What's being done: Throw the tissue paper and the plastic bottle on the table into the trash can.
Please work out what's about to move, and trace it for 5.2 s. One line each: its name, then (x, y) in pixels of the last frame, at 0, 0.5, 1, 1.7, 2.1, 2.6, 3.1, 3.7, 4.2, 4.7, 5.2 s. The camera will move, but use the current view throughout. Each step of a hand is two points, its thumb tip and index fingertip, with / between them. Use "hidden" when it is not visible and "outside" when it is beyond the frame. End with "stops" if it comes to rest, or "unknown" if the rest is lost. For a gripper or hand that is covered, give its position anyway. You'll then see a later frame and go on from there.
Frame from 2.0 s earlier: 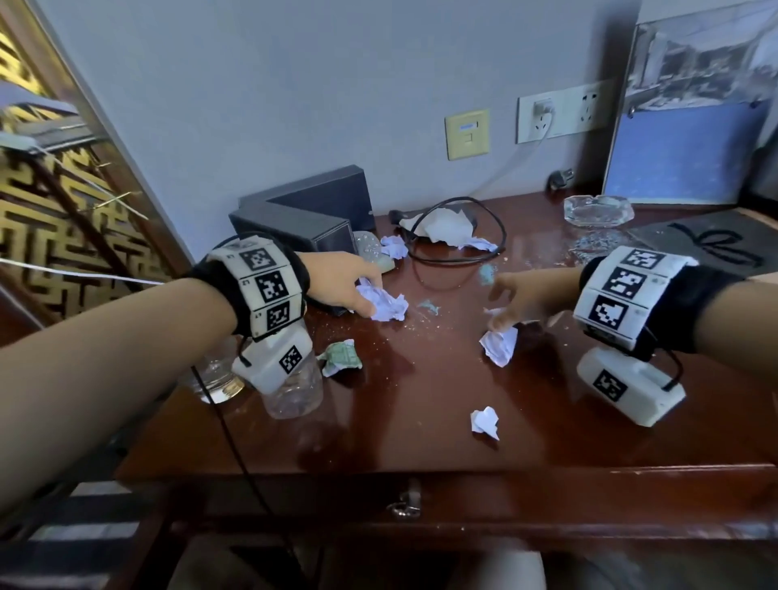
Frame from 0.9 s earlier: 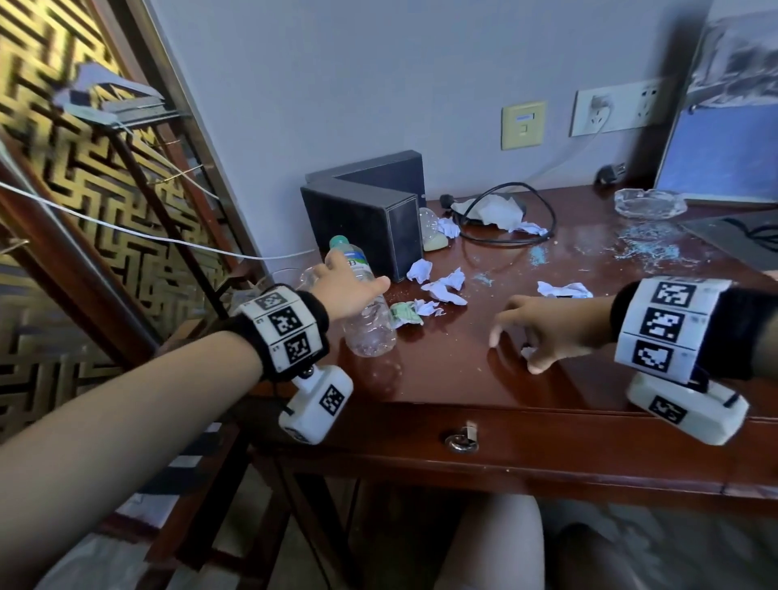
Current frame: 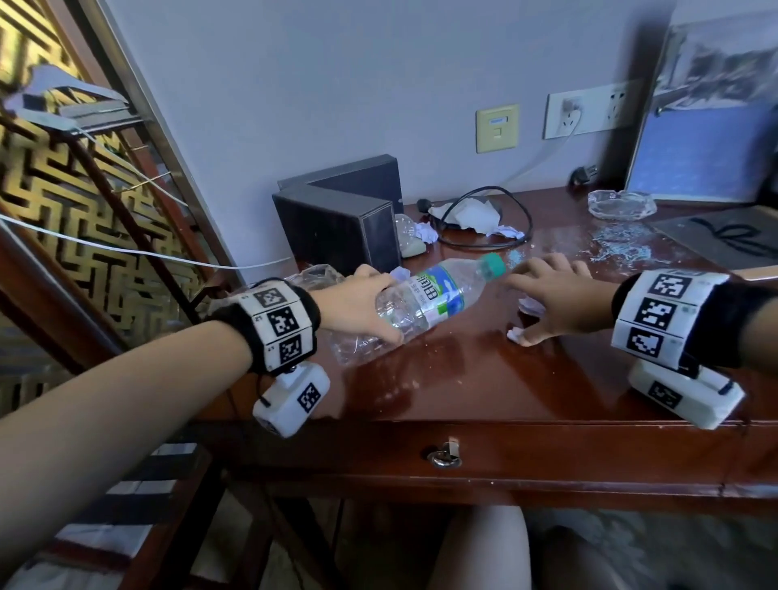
clear plastic bottle with green cap: (419, 304) (431, 303) (429, 296) (340, 199) (325, 191) (318, 173) (407, 144) (722, 80) outside outside outside
bunch of crumpled white paper: (530, 308) (528, 307) (515, 309) (417, 281) (405, 279) (420, 293) (492, 254) (721, 230) outside outside hidden
crumpled green paper: hidden hidden hidden (344, 256) (336, 245) (330, 227) (402, 212) (640, 179) outside outside outside
left hand: (403, 343)/(397, 291) (425, 333)/(430, 307) (425, 321)/(417, 314) (362, 235)/(367, 217) (341, 224)/(356, 212) (336, 200)/(354, 191) (412, 181)/(422, 170) (680, 140)/(672, 134) outside outside unknown
right hand: (505, 338)/(495, 290) (497, 331)/(496, 284) (501, 326)/(504, 309) (408, 300)/(405, 260) (387, 298)/(394, 270) (405, 303)/(406, 290) (469, 252)/(484, 242) (674, 210)/(697, 208) outside outside unknown

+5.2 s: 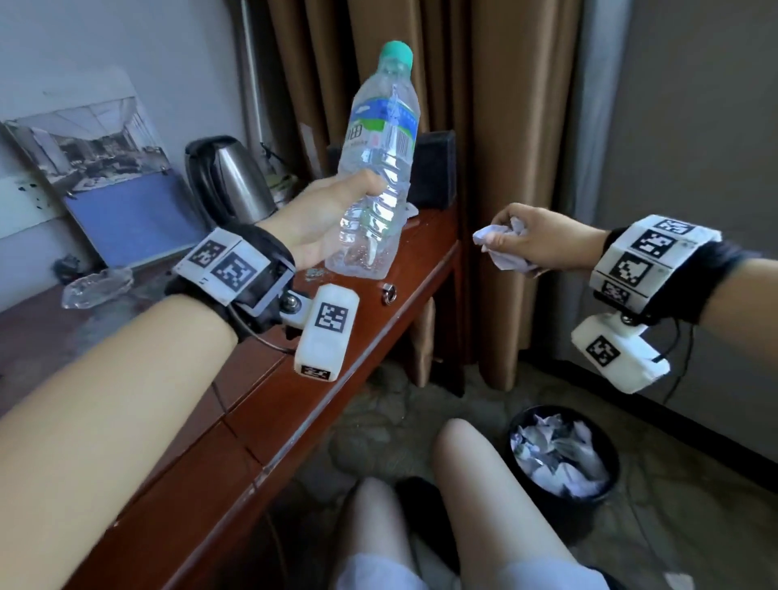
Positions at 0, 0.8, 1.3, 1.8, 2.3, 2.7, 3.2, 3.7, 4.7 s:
clear plastic bottle with green cap: (376, 164) (549, 287) (555, 359) (554, 427) (554, 435) (558, 447) (547, 443) (534, 427) (532, 436)
bunch of crumpled white paper: (502, 247) (627, 348) (628, 400) (627, 446) (606, 457) (606, 465) (584, 464) (575, 464) (575, 464)
left hand: (393, 188)/(397, 187) (570, 297)/(559, 302) (564, 364)/(572, 373) (566, 431)/(567, 442) (576, 437)/(562, 445) (580, 462)/(552, 452) (557, 434)/(523, 428) (544, 415)/(534, 422) (520, 404)/(525, 406)
right hand: (475, 234)/(492, 240) (603, 332)/(612, 330) (607, 386)/(619, 389) (608, 435)/(621, 440) (589, 445)/(599, 448) (588, 451)/(601, 456) (578, 441)/(588, 459) (563, 422)/(561, 423) (548, 420)/(544, 430)

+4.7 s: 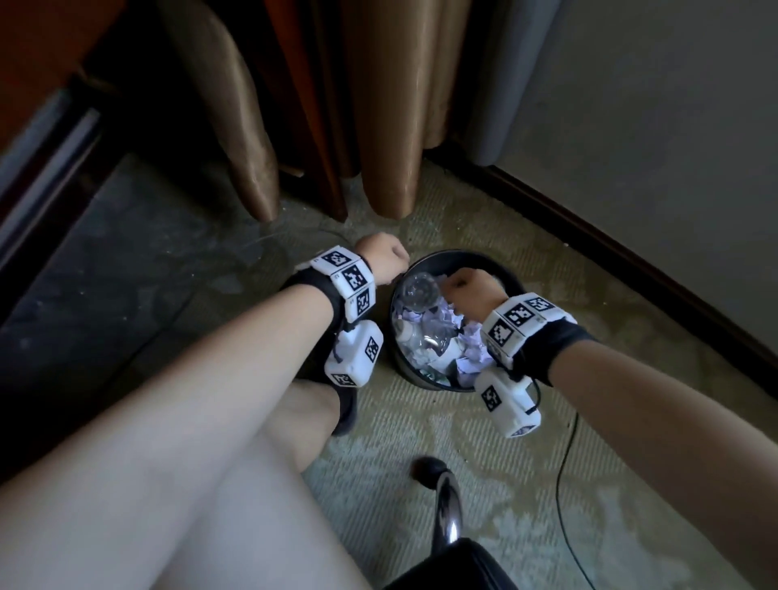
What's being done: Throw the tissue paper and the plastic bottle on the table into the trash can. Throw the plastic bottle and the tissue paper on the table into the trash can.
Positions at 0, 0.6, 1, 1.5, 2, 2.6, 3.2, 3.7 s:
left hand: (405, 262)/(413, 264) (337, 14)/(363, 52) unknown
right hand: (445, 284)/(437, 297) (485, 157)/(462, 179) unknown

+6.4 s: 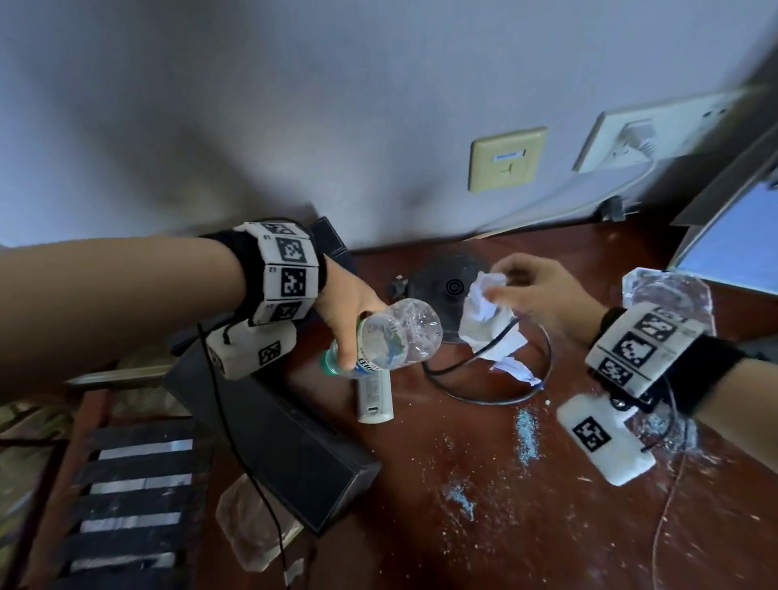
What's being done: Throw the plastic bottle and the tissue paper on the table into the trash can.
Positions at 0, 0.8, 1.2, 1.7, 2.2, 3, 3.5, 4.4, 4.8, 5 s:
clear plastic bottle with green cap: (387, 339) (521, 415) (523, 412) (539, 388) (577, 360) (594, 427) outside outside outside hidden
white tissue with crumpled paper: (490, 319) (627, 388) (623, 396) (635, 404) (669, 426) (716, 473) outside outside hidden hidden
left hand: (343, 364)/(375, 350) (513, 444)/(525, 389) (528, 444)/(529, 390) (557, 437)/(558, 390) (596, 385)/(603, 353) (630, 466)/(597, 422) outside/(716, 587) outside outside outside
right hand: (481, 294)/(487, 284) (639, 364)/(646, 356) (633, 383)/(639, 373) (642, 375)/(649, 369) (678, 365)/(686, 358) (714, 404)/(731, 403) outside outside unknown

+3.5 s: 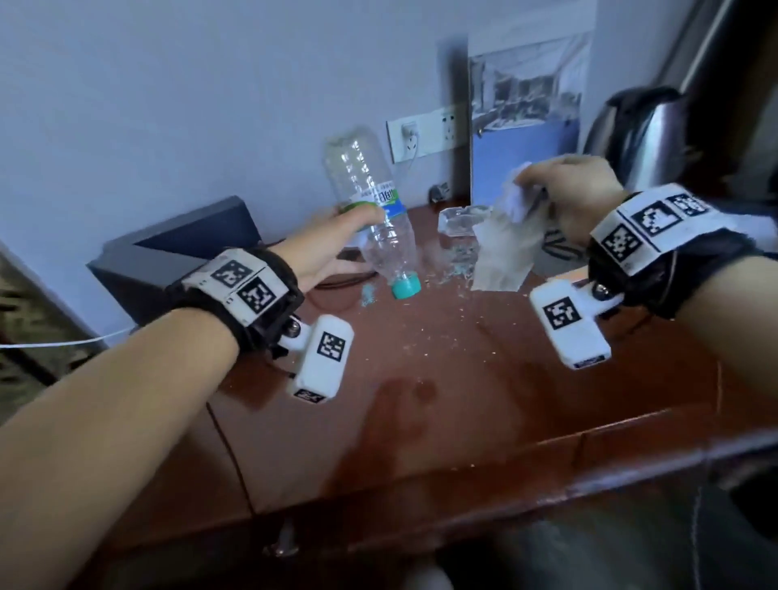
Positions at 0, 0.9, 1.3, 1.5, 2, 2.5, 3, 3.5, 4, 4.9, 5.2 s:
clear plastic bottle with green cap: (373, 212) (670, 203) outside outside outside outside outside outside outside outside outside
white tissue with crumpled paper: (508, 238) outside outside hidden hidden hidden outside outside outside outside outside
left hand: (384, 215)/(393, 213) (713, 220)/(687, 211) outside outside outside outside outside outside outside outside outside
right hand: (515, 195)/(513, 206) outside outside unknown

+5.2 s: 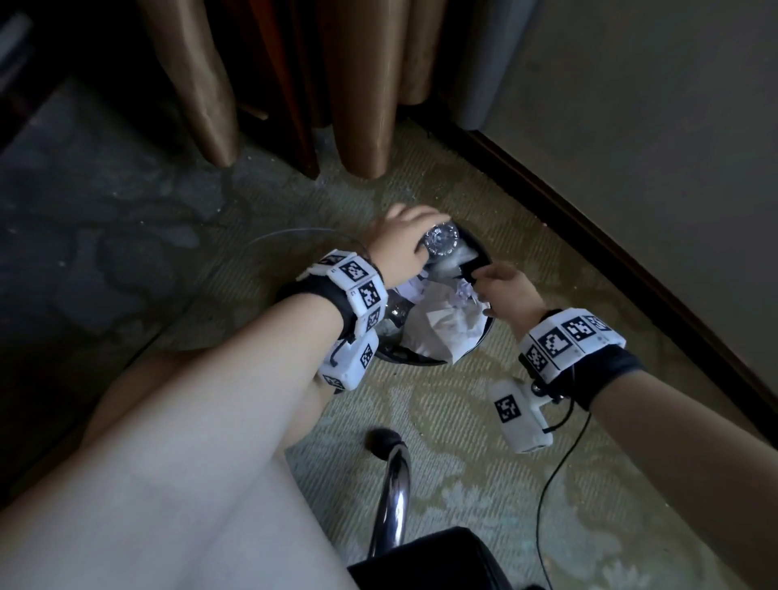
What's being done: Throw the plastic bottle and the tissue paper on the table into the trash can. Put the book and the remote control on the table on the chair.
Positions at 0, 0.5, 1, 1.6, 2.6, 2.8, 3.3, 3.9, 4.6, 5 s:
clear plastic bottle with green cap: (440, 240) (430, 243) (421, 248) (421, 248) (421, 248) (421, 248) hidden hidden hidden hidden
left hand: (418, 243)/(446, 210) (415, 244)/(431, 234) (346, 96)/(377, 120) unknown
right hand: (478, 283)/(468, 275) (469, 297)/(451, 295) (477, 171)/(449, 183) unknown

